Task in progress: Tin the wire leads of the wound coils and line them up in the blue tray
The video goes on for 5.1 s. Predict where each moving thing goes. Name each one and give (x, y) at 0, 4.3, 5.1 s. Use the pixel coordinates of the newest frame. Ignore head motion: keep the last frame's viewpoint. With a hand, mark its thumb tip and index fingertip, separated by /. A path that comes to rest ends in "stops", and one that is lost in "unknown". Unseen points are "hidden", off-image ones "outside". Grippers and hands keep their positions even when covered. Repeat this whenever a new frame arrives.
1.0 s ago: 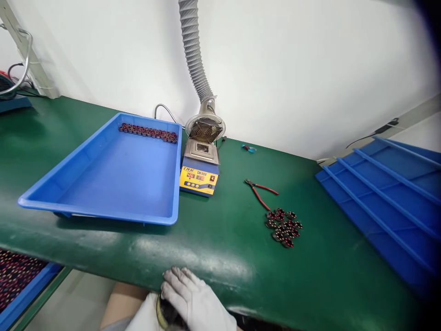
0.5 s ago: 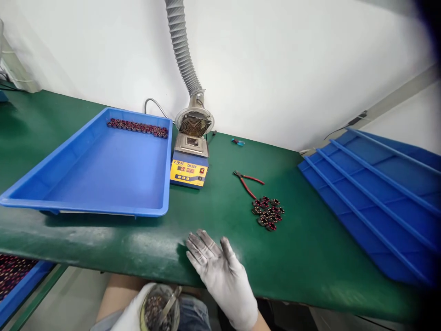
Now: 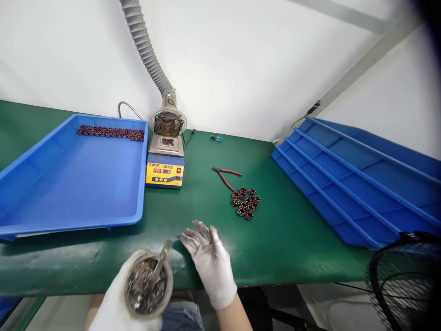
round yellowish cup of solder dross with metal scraper: (148, 285) (199, 172) (199, 172)
right hand: (213, 229)/(200, 224) (163, 185)/(162, 183) (247, 133)/(233, 127)

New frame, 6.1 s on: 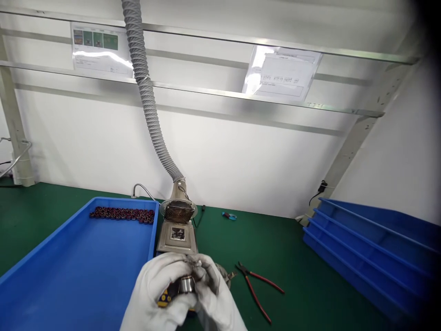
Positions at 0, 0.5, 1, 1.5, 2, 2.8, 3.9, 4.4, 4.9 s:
cylindrical metal coil fixture: (186, 284) (199, 299) (196, 303) (192, 288) (190, 286) (185, 285) (205, 266) (226, 260) (297, 262)
left hand: (178, 290)/(186, 269) (191, 294)/(201, 281) (185, 296)/(195, 287) (188, 300)/(195, 276) (181, 301)/(187, 265) (181, 290)/(183, 265) (202, 303)/(211, 297) (198, 295)/(209, 293) (233, 268)/(233, 267)
right hand: (196, 284)/(190, 265) (226, 273)/(217, 275) (221, 288)/(224, 290) (189, 285)/(191, 266) (201, 282)/(193, 267) (194, 280)/(188, 267) (215, 271)/(208, 265) (241, 263)/(234, 252) (317, 271)/(308, 261)

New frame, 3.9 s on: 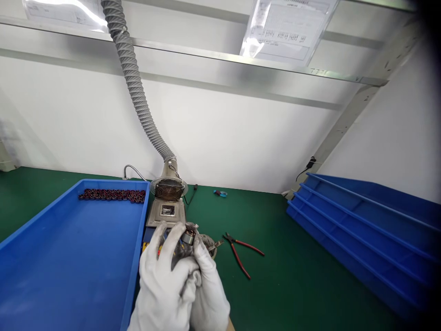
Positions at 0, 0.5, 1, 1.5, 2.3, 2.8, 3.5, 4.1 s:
cylindrical metal coil fixture: (187, 236) (208, 229) (279, 227) (240, 228) (166, 251) (163, 254) (160, 257) (168, 257)
slim dark metal hand tool: hidden hidden hidden (189, 241) (148, 260) (110, 248) (126, 256) (127, 264)
left hand: (184, 269)/(193, 263) (180, 262)/(191, 260) (218, 237)/(219, 236) (207, 236)/(200, 234) (162, 260)/(169, 243) (135, 241)/(142, 242) (151, 250)/(151, 254) (153, 262)/(156, 247)
right hand: (196, 240)/(190, 235) (223, 231)/(217, 222) (297, 233)/(289, 225) (254, 228)/(246, 218) (174, 246)/(167, 242) unknown

